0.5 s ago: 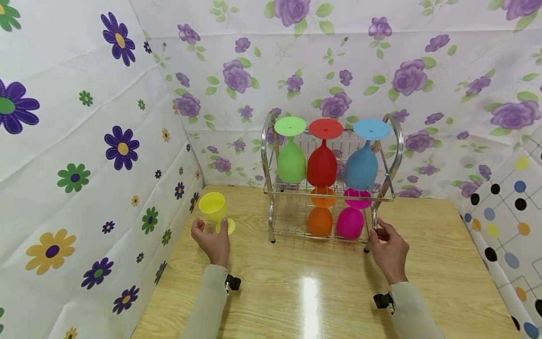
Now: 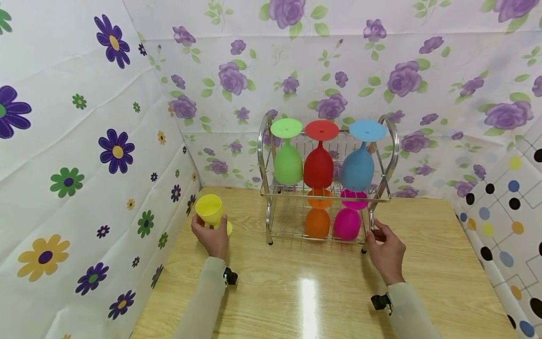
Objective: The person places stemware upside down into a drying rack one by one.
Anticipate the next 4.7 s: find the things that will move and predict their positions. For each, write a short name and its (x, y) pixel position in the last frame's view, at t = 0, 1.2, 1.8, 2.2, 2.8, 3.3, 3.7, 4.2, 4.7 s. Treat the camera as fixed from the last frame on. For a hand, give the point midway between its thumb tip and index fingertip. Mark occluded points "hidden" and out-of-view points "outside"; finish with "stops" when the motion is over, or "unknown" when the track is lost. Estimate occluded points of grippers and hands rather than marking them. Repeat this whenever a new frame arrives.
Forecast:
yellow plastic wine glass: (210, 211) (228, 213) (260, 228) (283, 238) (311, 265) (318, 265) (319, 256) (322, 255) (319, 258)
left hand: (210, 212) (226, 216) (255, 228) (276, 239) (306, 264) (310, 265) (303, 257) (300, 249) (303, 248)
right hand: (365, 223) (367, 226) (354, 235) (336, 243) (318, 262) (323, 263) (335, 257) (342, 258) (337, 259)

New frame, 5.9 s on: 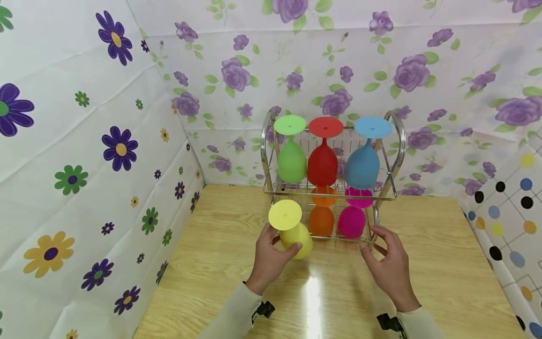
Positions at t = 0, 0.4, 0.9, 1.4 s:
yellow plastic wine glass: (293, 235) (294, 229) (293, 222) (294, 216)
left hand: (293, 228) (293, 224) (292, 216) (292, 209)
right hand: (360, 233) (369, 224) (369, 219) (369, 219)

